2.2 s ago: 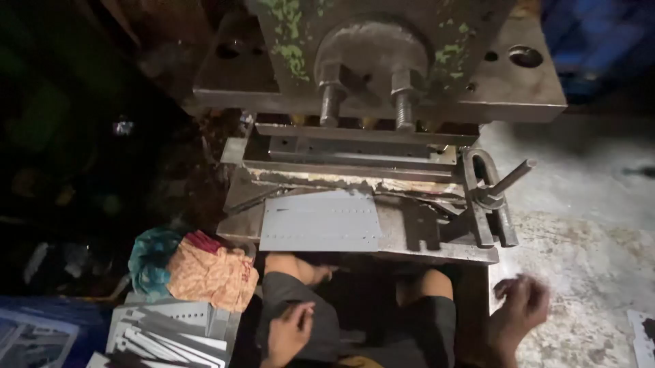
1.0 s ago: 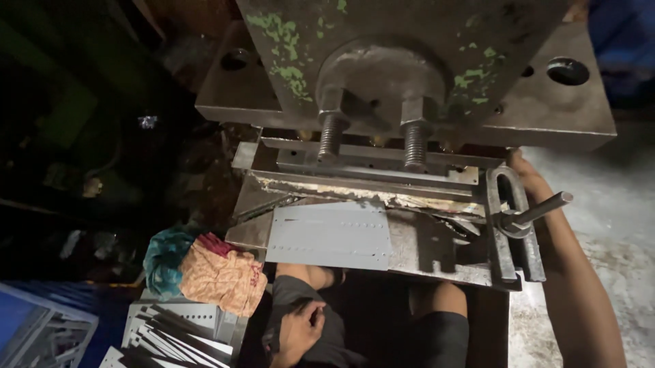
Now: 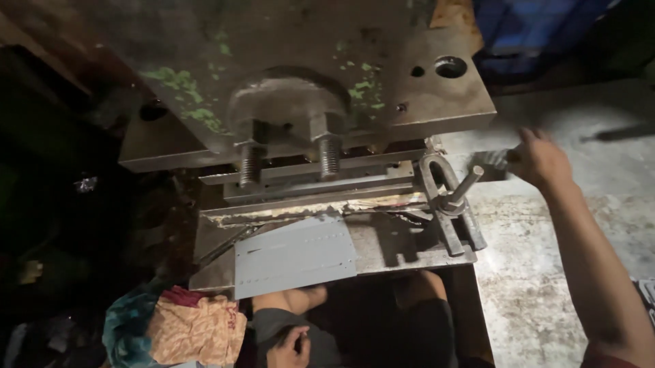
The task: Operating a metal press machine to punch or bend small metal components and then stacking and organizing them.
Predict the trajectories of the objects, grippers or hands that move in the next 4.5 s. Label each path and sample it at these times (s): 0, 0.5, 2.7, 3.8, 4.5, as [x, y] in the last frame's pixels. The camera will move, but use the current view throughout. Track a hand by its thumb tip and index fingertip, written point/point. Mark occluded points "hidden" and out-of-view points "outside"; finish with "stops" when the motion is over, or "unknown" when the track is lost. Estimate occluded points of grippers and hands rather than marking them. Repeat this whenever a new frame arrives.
left hand: [305, 334]/[306, 328] [304, 334]/[309, 327] [204, 199]/[204, 186] [194, 194]/[200, 193] [194, 195]/[199, 195]
right hand: [506, 152]/[517, 134] [440, 164]/[427, 147] [438, 154]/[433, 155] [469, 177]/[432, 148] [488, 180]/[468, 148]

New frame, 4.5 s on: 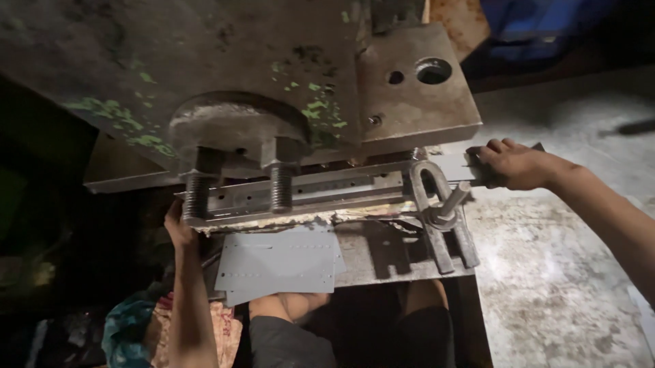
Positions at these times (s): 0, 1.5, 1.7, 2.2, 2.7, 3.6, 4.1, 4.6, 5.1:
stack of slotted grey metal strips: [463, 168] [556, 347] [502, 355] [373, 225] [386, 231] [392, 232] [394, 235] [391, 234] [374, 236]
left hand: [188, 202]/[193, 202] outside/[488, 304] [464, 366]/[474, 299] [392, 264]/[367, 222] [391, 273]/[372, 216] [399, 277]/[382, 215] [399, 277]/[380, 219] [392, 265]/[370, 215] [354, 255]/[333, 214]
right hand: [491, 184]/[469, 150] outside/[629, 291] [559, 357]/[518, 297] [383, 324]/[441, 231] [365, 265]/[373, 205] [374, 272]/[369, 213] [379, 268]/[374, 213] [383, 254]/[384, 208] [389, 250]/[390, 203]

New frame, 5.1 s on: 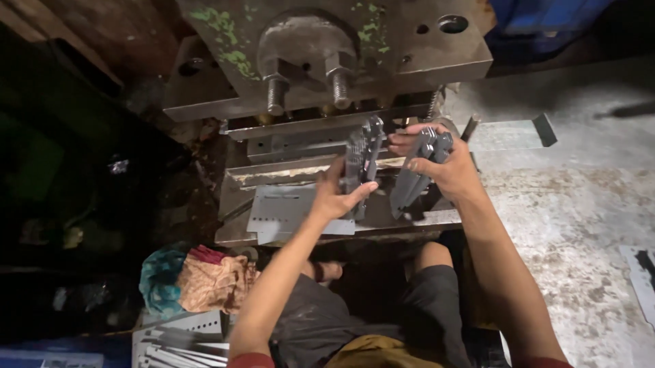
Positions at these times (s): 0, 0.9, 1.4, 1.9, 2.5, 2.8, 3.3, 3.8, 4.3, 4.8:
stack of slotted grey metal strips: [394, 167] [388, 169] [411, 178] [428, 165] [421, 156] [419, 164] [413, 168] [415, 166] [409, 167] [421, 166]
left hand: [374, 189]/[355, 158] [344, 190]/[325, 162] [424, 209]/[418, 176] [438, 212]/[419, 165] [433, 201]/[403, 144] [426, 199]/[402, 161] [418, 210]/[403, 161] [416, 207]/[400, 164] [408, 199]/[399, 167] [416, 206]/[404, 158]
right hand: [409, 167]/[411, 130] [417, 169]/[414, 134] [405, 190]/[401, 149] [412, 175]/[414, 141] [399, 176]/[407, 133] [409, 180]/[409, 134] [409, 180]/[405, 139] [408, 178]/[405, 141] [413, 171]/[409, 133] [408, 181]/[408, 139]

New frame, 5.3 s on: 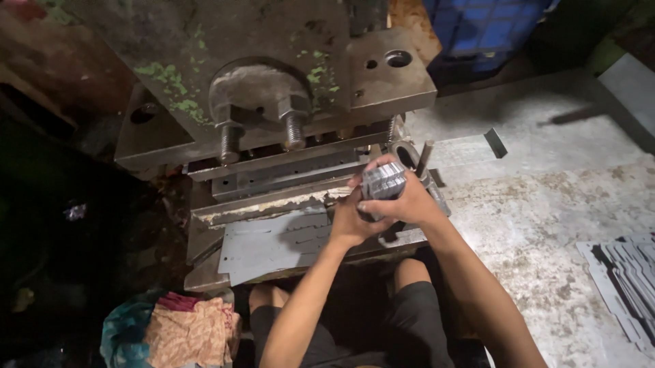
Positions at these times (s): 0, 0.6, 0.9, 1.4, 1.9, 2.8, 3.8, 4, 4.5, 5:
stack of slotted grey metal strips: [383, 188] [385, 189] [403, 208] [433, 246] [468, 267] [430, 270] [624, 270] outside stops
left hand: [396, 222]/[376, 184] [398, 226]/[377, 184] [402, 256]/[381, 221] [385, 297]/[389, 250] [407, 321]/[403, 282] [394, 349]/[381, 302] [381, 307]/[388, 275] [367, 303]/[375, 261] [363, 279]/[368, 263] [357, 287]/[370, 290]
right hand: [366, 207]/[368, 172] [371, 211]/[362, 180] [406, 227]/[399, 195] [474, 286]/[475, 236] [465, 316]/[463, 268] [474, 335]/[466, 287] [581, 324]/[616, 300] [620, 293]/outside [543, 314]/[564, 301] [518, 271]/[566, 272]

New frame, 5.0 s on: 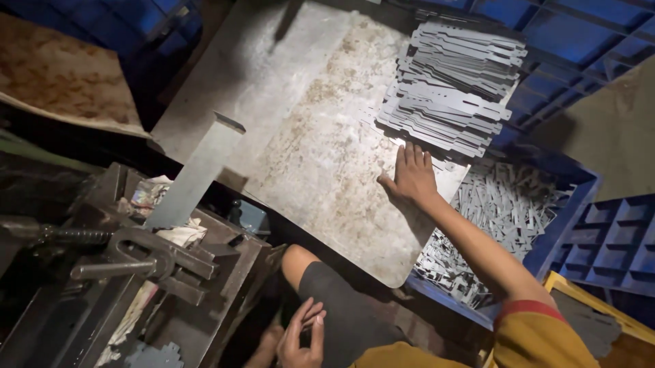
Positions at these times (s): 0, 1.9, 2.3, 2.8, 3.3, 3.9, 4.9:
left hand: [299, 318]/[311, 304] outside outside outside outside outside outside
right hand: [380, 178]/[404, 146] [268, 120]/[265, 117] [279, 148]/[278, 134] [228, 215]/[220, 214] [223, 232]/[218, 236] [222, 241]/[210, 247] [222, 205]/[173, 188]

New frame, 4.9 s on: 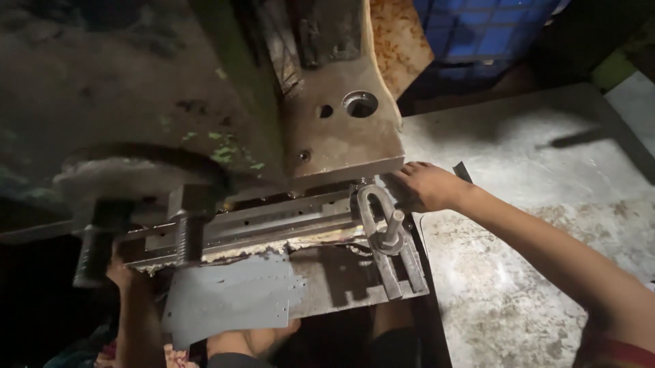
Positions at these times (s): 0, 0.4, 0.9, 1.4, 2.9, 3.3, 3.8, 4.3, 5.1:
stack of perforated grey metal plates: hidden hidden [411, 188] [418, 194] outside [376, 308] [355, 271] [347, 266] [332, 267]
left hand: [135, 241]/[130, 233] [136, 234]/[136, 227] [139, 236]/[142, 228] [120, 241]/[123, 236] outside/[513, 358] [375, 322]/[344, 275] [354, 322]/[337, 233] [357, 311]/[342, 244] [343, 299]/[333, 250]
right hand: [402, 211]/[388, 168] [407, 201]/[394, 170] [436, 223]/[416, 164] [458, 222]/[447, 190] outside [330, 353]/[345, 292] [322, 312]/[342, 234] [317, 302]/[330, 237] [345, 298]/[351, 223]

